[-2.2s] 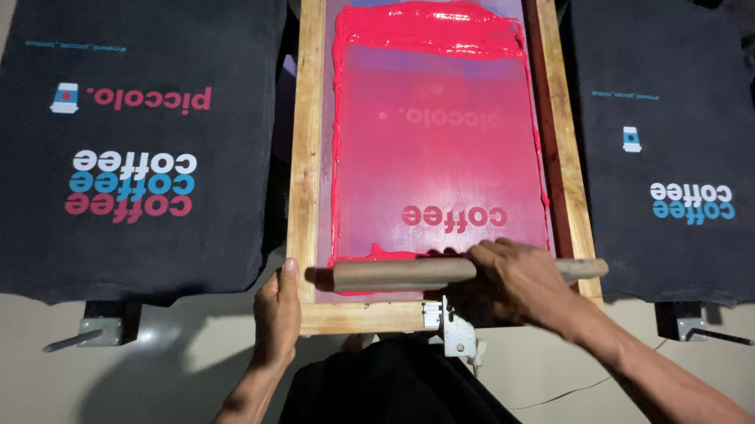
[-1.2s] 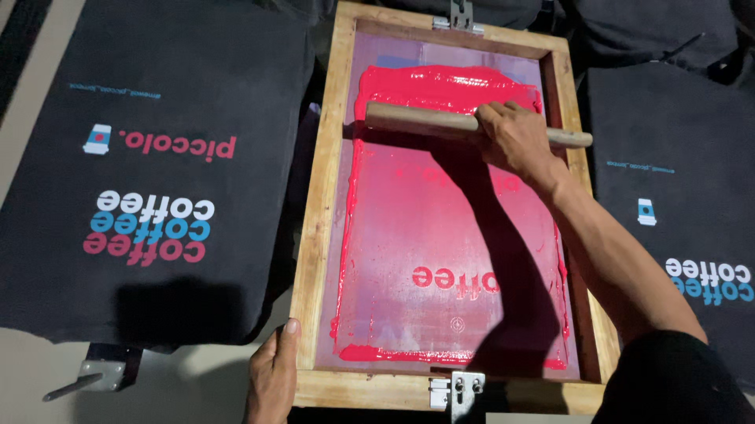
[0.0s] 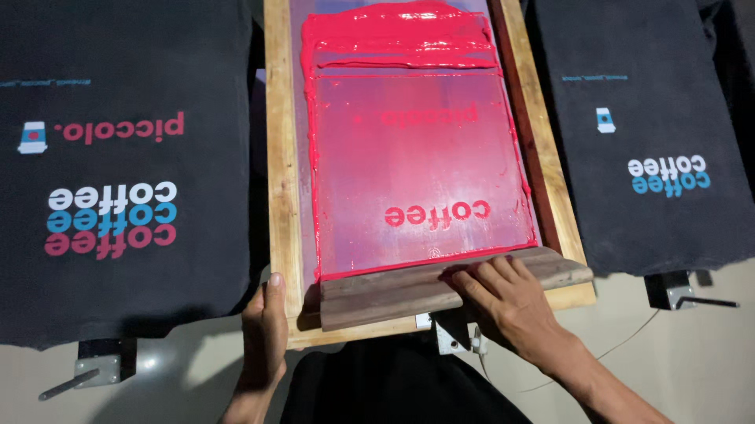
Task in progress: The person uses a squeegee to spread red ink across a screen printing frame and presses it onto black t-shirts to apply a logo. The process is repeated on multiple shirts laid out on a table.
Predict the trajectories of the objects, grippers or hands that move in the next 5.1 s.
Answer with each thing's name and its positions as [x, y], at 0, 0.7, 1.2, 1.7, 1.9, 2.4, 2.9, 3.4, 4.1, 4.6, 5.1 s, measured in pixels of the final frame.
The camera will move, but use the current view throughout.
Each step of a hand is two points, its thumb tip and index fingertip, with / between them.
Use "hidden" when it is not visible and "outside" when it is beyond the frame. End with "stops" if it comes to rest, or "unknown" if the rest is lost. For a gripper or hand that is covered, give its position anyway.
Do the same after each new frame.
wooden squeegee: [454, 287] [450, 294] [444, 288] [443, 288] [445, 294] [444, 285] [440, 289] [437, 286] [433, 286] [455, 286] [435, 279]
wooden screen printing frame: [413, 135] [410, 134] [410, 132] [415, 106] [419, 122] [418, 122] [413, 126] [411, 127] [405, 138] [411, 130] [411, 130]
left hand: [272, 279]/[294, 291] [277, 275]/[298, 282] [272, 274]/[286, 283] [286, 254]/[299, 251] [281, 258]/[289, 272] [288, 256]/[282, 285] [285, 265]/[280, 292] [287, 262]/[281, 292] [275, 263]/[284, 284] [376, 333]/[350, 309] [347, 304]/[362, 290]
right hand: [467, 289]/[451, 270] [490, 299]/[491, 259] [580, 208]/[574, 251] [606, 211]/[597, 250] [605, 210]/[601, 251] [584, 210]/[592, 242] [577, 216]/[583, 250] [574, 215]/[561, 255] [563, 213]/[547, 252] [541, 298]/[549, 257] [537, 294]/[509, 260]

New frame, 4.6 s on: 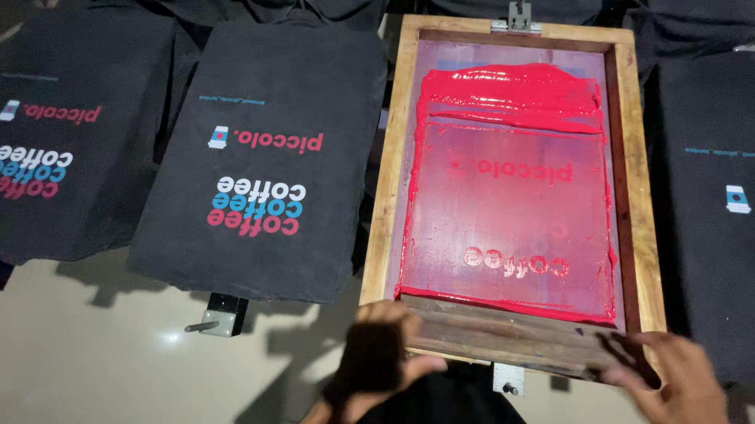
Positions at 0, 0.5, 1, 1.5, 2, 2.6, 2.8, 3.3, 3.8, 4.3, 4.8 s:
wooden squeegee: [519, 339] [500, 328] [519, 120] [515, 107] [515, 110] [510, 111] [509, 122] [508, 161] [502, 331] [511, 132] [509, 162]
left hand: [435, 362]/[415, 332] [411, 328]/[428, 318] [437, 121]/[447, 104] [439, 110]/[446, 96] [442, 108]/[446, 96] [434, 117]/[438, 102] [429, 128]/[433, 112] [425, 157]/[424, 150] [418, 312]/[409, 308] [423, 137]/[431, 127] [425, 160]/[426, 155]
right hand: [615, 380]/[632, 338] [611, 373]/[583, 330] [606, 158]/[605, 128] [598, 143]/[598, 115] [596, 143]/[598, 115] [583, 135]/[590, 115] [578, 142]/[590, 122] [579, 182]/[595, 166] [601, 367]/[609, 344] [584, 155]/[598, 138] [582, 187]/[594, 170]

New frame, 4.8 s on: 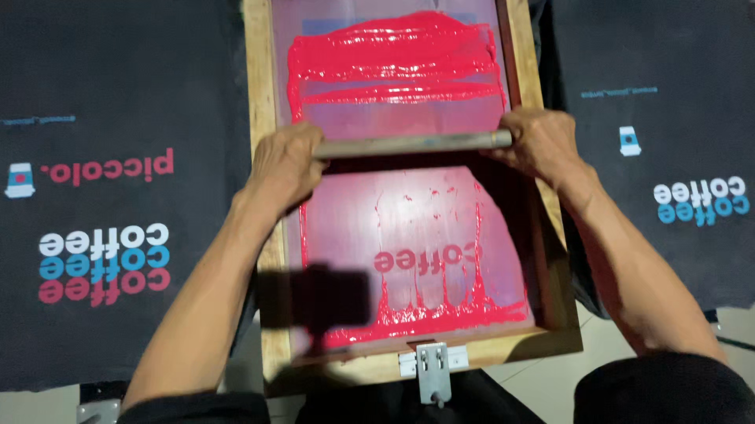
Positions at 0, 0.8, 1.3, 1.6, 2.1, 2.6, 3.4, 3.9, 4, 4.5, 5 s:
wooden squeegee: [413, 146] [418, 150] [409, 115] [426, 241] [429, 237] [405, 82] [432, 324] [456, 295] [458, 296] [452, 322] [445, 258]
wooden screen printing frame: [405, 165] [405, 165] [405, 165] [405, 165] [405, 165] [405, 165] [405, 165] [410, 151] [412, 148] [414, 151] [413, 157]
left hand: [314, 163]/[313, 157] [312, 168]/[315, 162] [312, 131]/[315, 120] [328, 251]/[328, 245] [324, 249]/[325, 250] [310, 104]/[314, 89] [332, 352]/[334, 344] [273, 316]/[273, 318] [272, 314]/[281, 325] [277, 315]/[290, 331] [281, 324]/[289, 330]
right hand: [495, 157]/[504, 137] [504, 158]/[521, 138] [491, 127]/[501, 107] [517, 249]/[529, 231] [520, 242]/[534, 225] [490, 100]/[501, 79] [512, 325]/[520, 298] [485, 328]/[476, 300] [479, 326]/[476, 301] [475, 345]/[470, 321] [473, 268]/[463, 252]

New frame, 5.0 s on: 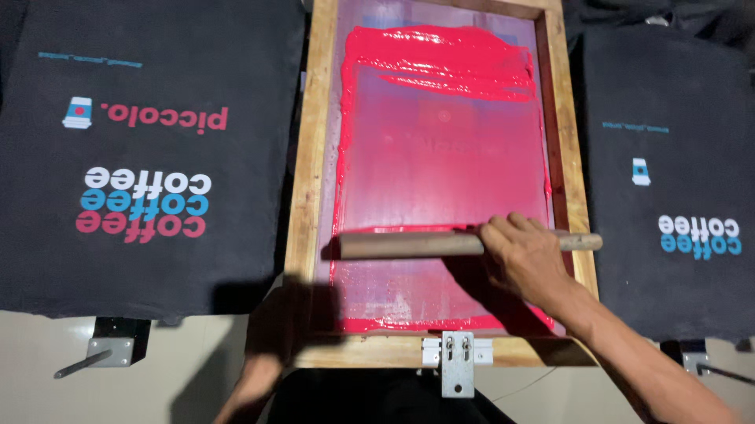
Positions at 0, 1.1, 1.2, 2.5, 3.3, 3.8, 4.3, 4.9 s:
wooden squeegee: [470, 245] hidden hidden [459, 332] [474, 306] [467, 301] [458, 299] [460, 294]
wooden screen printing frame: [439, 159] [453, 147] [452, 149] [434, 157] [473, 136] [459, 119] [449, 129] [451, 118]
left hand: [297, 292]/[301, 301] [294, 275]/[301, 296] [293, 274]/[299, 295] [277, 276]/[286, 283] [298, 255]/[298, 283] [293, 264]/[302, 272] [289, 253]/[285, 281] [287, 253]/[289, 281]

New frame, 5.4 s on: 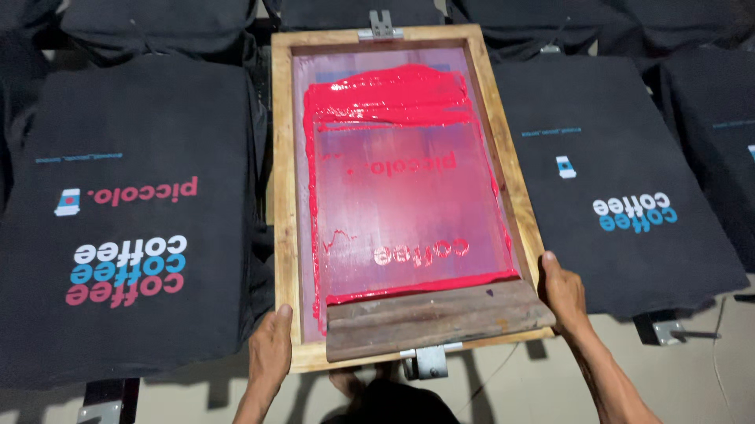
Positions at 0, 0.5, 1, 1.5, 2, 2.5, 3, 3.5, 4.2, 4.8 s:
wooden squeegee: [436, 320] [434, 319] [440, 317] [436, 308] [408, 172] [390, 116] [393, 117] [393, 130] [408, 228] [406, 202]
left hand: [284, 310]/[284, 340] [279, 313]/[284, 342] [283, 313]/[275, 320] [349, 343]/[352, 321] [331, 183]/[332, 173] [322, 125]/[324, 109] [323, 135]/[324, 121] [321, 147]/[322, 132] [327, 242]/[322, 240] [322, 213]/[318, 214]
right hand: [549, 254]/[547, 293] [544, 250]/[548, 290] [553, 256]/[548, 269] [519, 321]/[511, 300] [483, 175]/[484, 160] [456, 125]/[458, 111] [458, 124]/[460, 112] [453, 134]/[460, 118] [486, 236]/[496, 217] [481, 210]/[489, 192]

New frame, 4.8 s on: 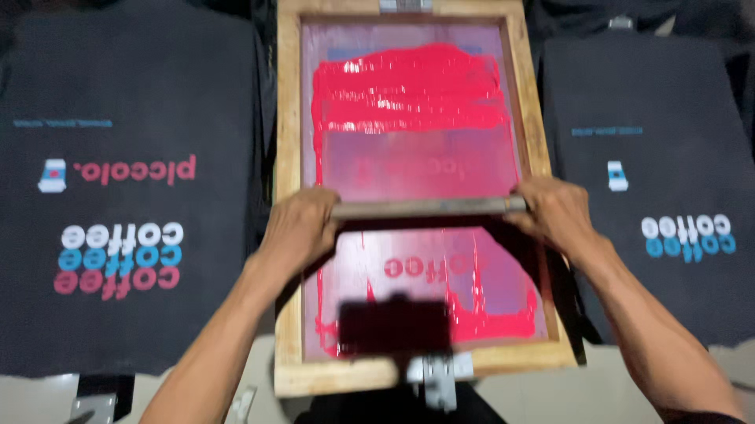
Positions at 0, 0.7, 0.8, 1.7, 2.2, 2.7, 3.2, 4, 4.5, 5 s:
wooden squeegee: [427, 210] [421, 165] [425, 207] [419, 106] [427, 215] [436, 272] [414, 107] [432, 323] [456, 299] [447, 326]
left hand: [331, 218]/[327, 219] [333, 177]/[331, 164] [333, 214]/[331, 208] [334, 123]/[337, 106] [335, 224]/[333, 221] [338, 275]/[339, 277] [330, 115]/[332, 100] [334, 345]/[337, 335] [285, 323]/[284, 319] [276, 326]/[295, 344]
right hand: [510, 221]/[523, 203] [497, 176]/[509, 158] [505, 218]/[516, 199] [490, 126]/[503, 108] [506, 229]/[520, 209] [520, 277]/[533, 261] [486, 121]/[498, 102] [510, 333]/[518, 310] [468, 314]/[468, 294] [456, 339]/[458, 318]

